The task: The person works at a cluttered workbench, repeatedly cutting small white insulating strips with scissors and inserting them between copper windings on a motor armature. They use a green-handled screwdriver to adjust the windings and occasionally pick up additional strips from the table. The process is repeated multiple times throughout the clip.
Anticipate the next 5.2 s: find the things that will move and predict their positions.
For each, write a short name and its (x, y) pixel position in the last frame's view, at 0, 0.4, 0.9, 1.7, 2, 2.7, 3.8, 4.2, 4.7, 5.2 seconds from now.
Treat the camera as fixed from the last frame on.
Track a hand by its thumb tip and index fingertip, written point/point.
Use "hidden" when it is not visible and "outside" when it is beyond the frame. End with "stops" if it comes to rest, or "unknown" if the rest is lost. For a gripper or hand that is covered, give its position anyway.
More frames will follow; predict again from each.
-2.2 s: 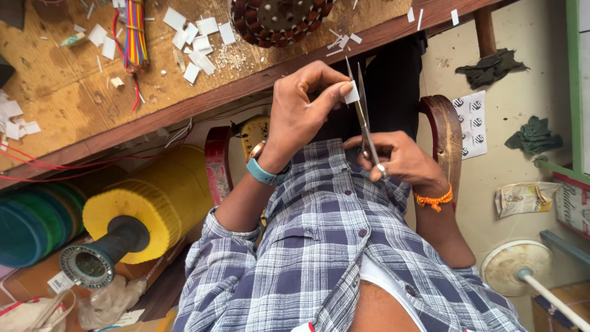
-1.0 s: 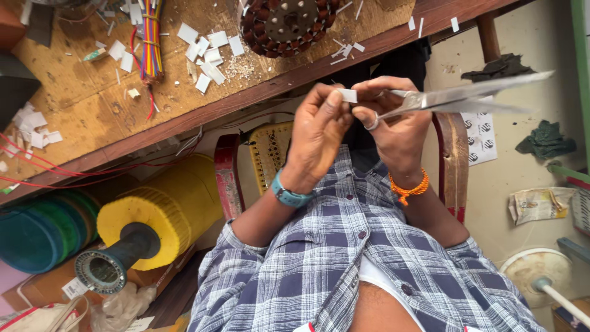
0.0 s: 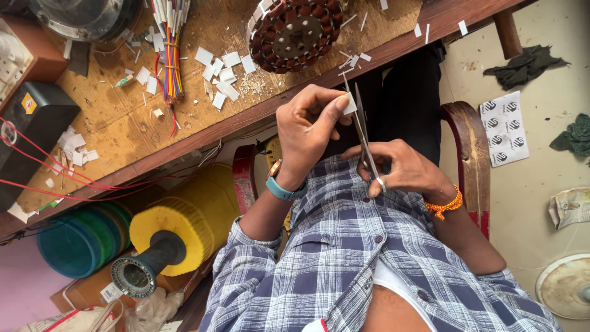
steel scissors: (362, 136) (368, 132) (371, 130) (450, 90) (413, 91) (378, 129) hidden hidden hidden outside
small white insulating strip: (348, 103) (348, 101) (348, 102) (372, 115) (370, 106) (358, 95) (357, 119) (375, 114) (387, 123) (375, 109)
left hand: (343, 99)/(345, 97) (342, 95)/(344, 96) (340, 95)/(343, 98) (370, 117)/(370, 114) (360, 108)/(364, 101) (348, 96)/(353, 92) (348, 122)/(351, 112) (368, 118)/(370, 112) (381, 125)/(382, 121) (371, 114)/(371, 111)
right hand: (367, 198)/(346, 158) (381, 188)/(357, 157) (382, 183)/(372, 158) (379, 112)/(396, 98) (386, 149)/(380, 109) (382, 179)/(375, 152) unknown

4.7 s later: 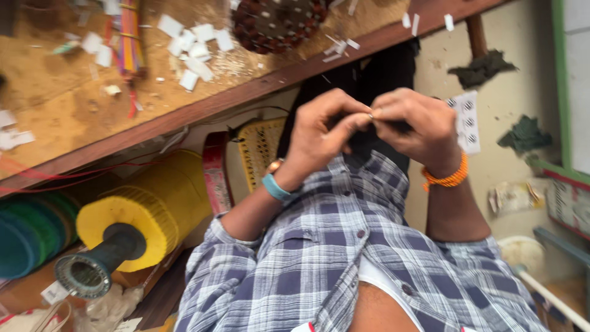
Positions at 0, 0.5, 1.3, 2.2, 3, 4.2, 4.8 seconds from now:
small white insulating strip: (371, 115) (363, 99) (354, 87) (348, 96) hidden hidden (343, 106)
left hand: (365, 117)/(365, 113) (357, 104)/(357, 102) (346, 88)/(344, 83) (341, 97)/(341, 90) (363, 87)/(365, 81) (349, 114)/(348, 108) (344, 113)/(337, 110)
right hand: (372, 117)/(382, 110) (364, 100)/(377, 94) (356, 86)/(361, 75) (351, 93)/(351, 85) (383, 90)/(382, 69) (355, 106)/(360, 106) (352, 106)/(354, 98)

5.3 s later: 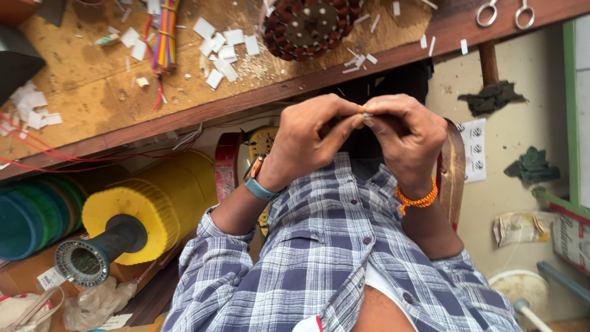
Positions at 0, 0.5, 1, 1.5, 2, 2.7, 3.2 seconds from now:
small white insulating strip: (366, 115) (375, 78) (386, 29) (339, 19) (333, 35) (318, 46) (324, 52)
round copper-wound motor armature: (309, 24) (309, 24) (309, 24) (312, 25) (303, 30) (296, 41) (309, 42)
left hand: (359, 121)/(359, 110) (362, 141)/(358, 136) (322, 15)/outside (327, 37)/outside (328, 42)/outside (315, 56)/(312, 14) (327, 60)/(319, 22)
right hand: (364, 114)/(374, 108) (378, 131)/(377, 129) (391, 32)/(395, 18) (347, 12)/(351, 10) (341, 31)/(344, 30) (325, 43)/(331, 39) (336, 51)/(328, 49)

